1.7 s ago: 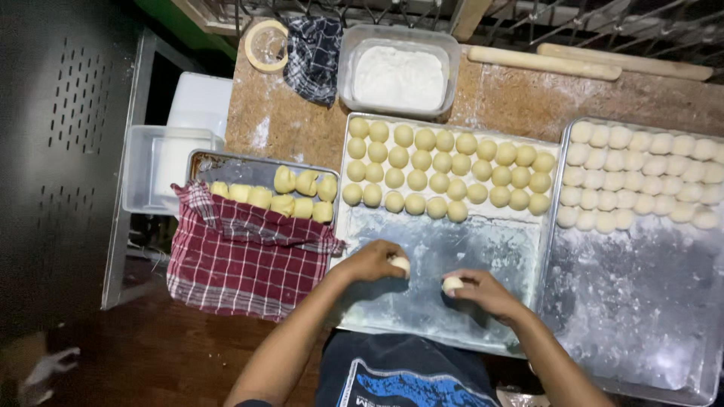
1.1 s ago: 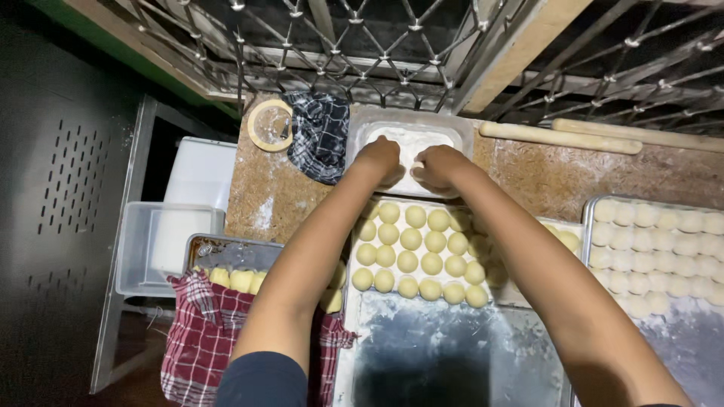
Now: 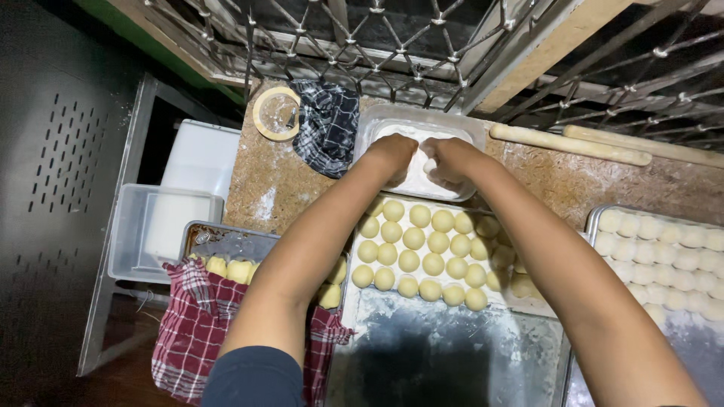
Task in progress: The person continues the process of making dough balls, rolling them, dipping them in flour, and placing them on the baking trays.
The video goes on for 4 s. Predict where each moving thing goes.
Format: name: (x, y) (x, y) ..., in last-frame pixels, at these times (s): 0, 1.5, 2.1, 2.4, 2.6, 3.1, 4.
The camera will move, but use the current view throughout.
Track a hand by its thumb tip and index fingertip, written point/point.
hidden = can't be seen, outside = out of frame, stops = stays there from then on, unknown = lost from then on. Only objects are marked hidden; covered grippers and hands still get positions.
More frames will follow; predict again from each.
round dough ball: hidden (439, 187) (611, 280) outside outside (692, 330) hidden
round dough ball: (430, 166) (661, 315) (666, 323) (667, 325) stops
left hand: (400, 179)/(414, 160) (444, 196)/(439, 177) (620, 301)/(612, 277) outside (717, 368)/outside (642, 372)/(653, 358) (377, 320)/(377, 309)
right hand: (433, 181)/(431, 166) (645, 321)/(670, 311) (668, 344)/(692, 329) (711, 382)/outside (704, 387)/outside (680, 345)/(706, 334) unknown

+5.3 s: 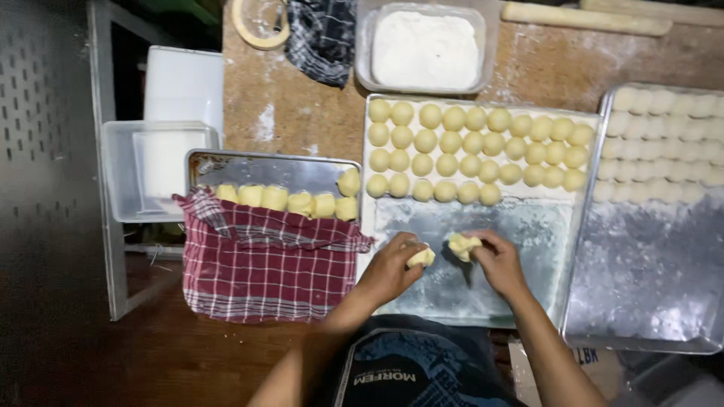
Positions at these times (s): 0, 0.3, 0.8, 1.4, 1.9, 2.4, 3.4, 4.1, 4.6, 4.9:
pale yellow dough piece: (421, 258) (437, 258) (429, 264) hidden hidden hidden hidden hidden hidden hidden
pale yellow dough piece: (462, 245) (476, 268) (489, 268) hidden hidden hidden hidden hidden hidden hidden
left hand: (420, 272)/(425, 254) (446, 286)/(453, 261) (466, 289)/(465, 276) (468, 261)/(469, 252) (458, 257)/(457, 250) (446, 261)/(440, 259) (464, 265)/(463, 263) (460, 265)/(457, 262) (455, 251)/(452, 248) (459, 257)/(456, 253)
right hand: (473, 253)/(468, 240) (473, 284)/(475, 260) (481, 289)/(481, 279) (472, 264)/(475, 256) (470, 258)/(475, 252) (485, 262)/(489, 259) (467, 267)/(469, 263) (462, 270)/(466, 267) (477, 260)/(481, 256) (474, 261)/(475, 257)

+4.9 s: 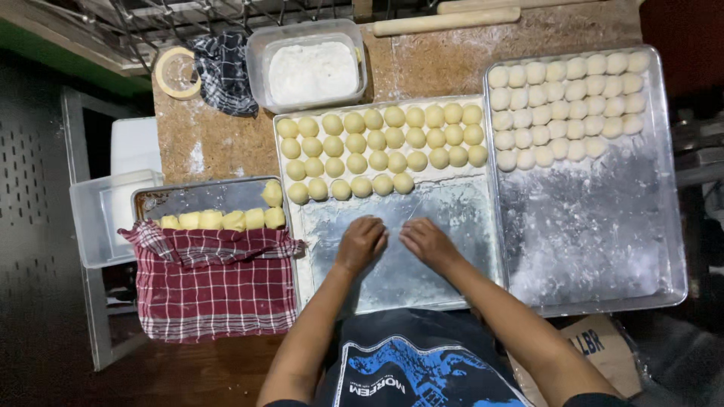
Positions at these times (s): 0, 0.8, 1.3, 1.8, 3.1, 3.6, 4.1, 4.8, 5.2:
pale yellow dough piece: hidden hidden hidden hidden (430, 246) (430, 246) (429, 245) (325, 73) (325, 79)
left hand: (386, 238)/(383, 235) (379, 242)/(375, 241) (383, 259)/(380, 257) (385, 242)/(381, 241) (394, 246)/(392, 243) (382, 270)/(379, 268) (374, 280)/(373, 258) (313, 81)/(308, 78) (307, 97)/(309, 89)
right hand: (403, 241)/(404, 236) (418, 243)/(419, 240) (415, 261)/(416, 258) (406, 244)/(408, 240) (429, 261)/(447, 230) (430, 264)/(444, 231) (427, 260)/(424, 247) (314, 88)/(322, 68) (326, 99)/(327, 84)

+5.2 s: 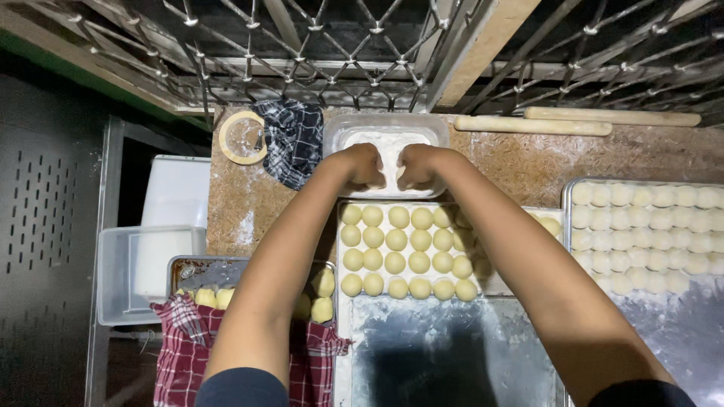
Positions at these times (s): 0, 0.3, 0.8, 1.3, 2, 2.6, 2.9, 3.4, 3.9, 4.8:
pale yellow dough piece: hidden hidden hidden hidden hidden (401, 215) (438, 313) (518, 309) (650, 352) outside
pale yellow dough piece: (402, 172) (400, 165) (400, 170) (398, 161) (398, 160) (537, 284) outside (703, 281) stops
left hand: (383, 192)/(383, 179) (380, 170)/(383, 170) (380, 180)/(387, 164) (380, 177)/(383, 162) (386, 180)/(385, 162) (409, 228)/(405, 214) (443, 313)/(441, 304) (526, 318)/(520, 307) (657, 367)/(653, 350) (590, 354)/(586, 339)
right hand: (400, 193)/(400, 174) (398, 170)/(396, 167) (399, 186)/(397, 166) (401, 180)/(396, 161) (400, 180)/(393, 160) (532, 292)/(534, 273) outside (698, 299)/(723, 279) (646, 356)/(629, 335) (722, 307)/outside

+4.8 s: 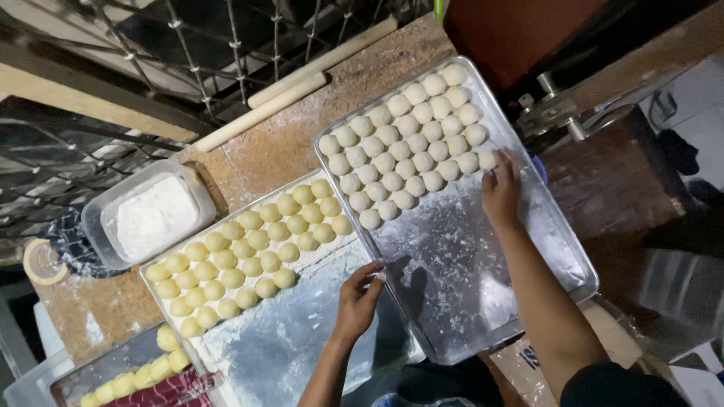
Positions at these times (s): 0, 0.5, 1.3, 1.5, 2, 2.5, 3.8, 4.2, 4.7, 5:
pale yellow dough piece: hidden hidden hidden outside outside outside (271, 363) (262, 357) (260, 355) hidden
pale yellow dough piece: (167, 337) (167, 337) (177, 334) (188, 328) (181, 332) (165, 345) (344, 319) (345, 320) hidden hidden
left hand: (383, 284)/(384, 271) (394, 292)/(393, 284) (100, 399)/(106, 382) outside/(74, 394) outside outside (290, 369)/(284, 360) (282, 358)/(274, 348) (281, 356)/(277, 350) (299, 351)/(295, 342)
right hand: (490, 177)/(494, 156) (241, 348)/(230, 326) (184, 343)/(178, 340) (198, 336)/(186, 329) (188, 344)/(183, 329) (169, 353)/(162, 341) (342, 337)/(335, 327) (343, 324)/(336, 311) (334, 320)/(331, 314) (314, 337)/(316, 332)

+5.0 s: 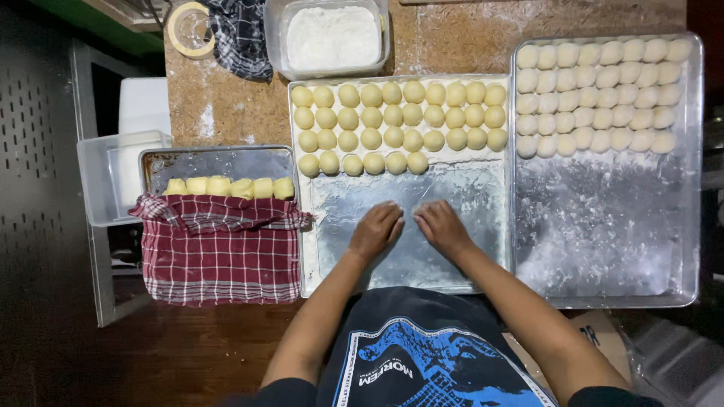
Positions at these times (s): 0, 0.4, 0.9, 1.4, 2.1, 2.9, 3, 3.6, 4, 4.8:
left hand: (403, 228)/(401, 219) (406, 229)/(404, 225) (401, 217)/(397, 210) (382, 224)/(378, 220) (393, 215)/(391, 212) (380, 224)/(377, 222) (393, 240)/(392, 237) (393, 224)/(391, 221) (388, 223)/(385, 221) (394, 237)/(397, 234)
right hand: (414, 224)/(417, 220) (415, 232)/(415, 228) (418, 220)/(422, 216) (440, 222)/(442, 221) (418, 221)/(422, 218) (435, 224)/(437, 221) (431, 241)/(435, 240) (425, 224)/(430, 220) (434, 225)/(435, 221) (447, 231)/(446, 236)

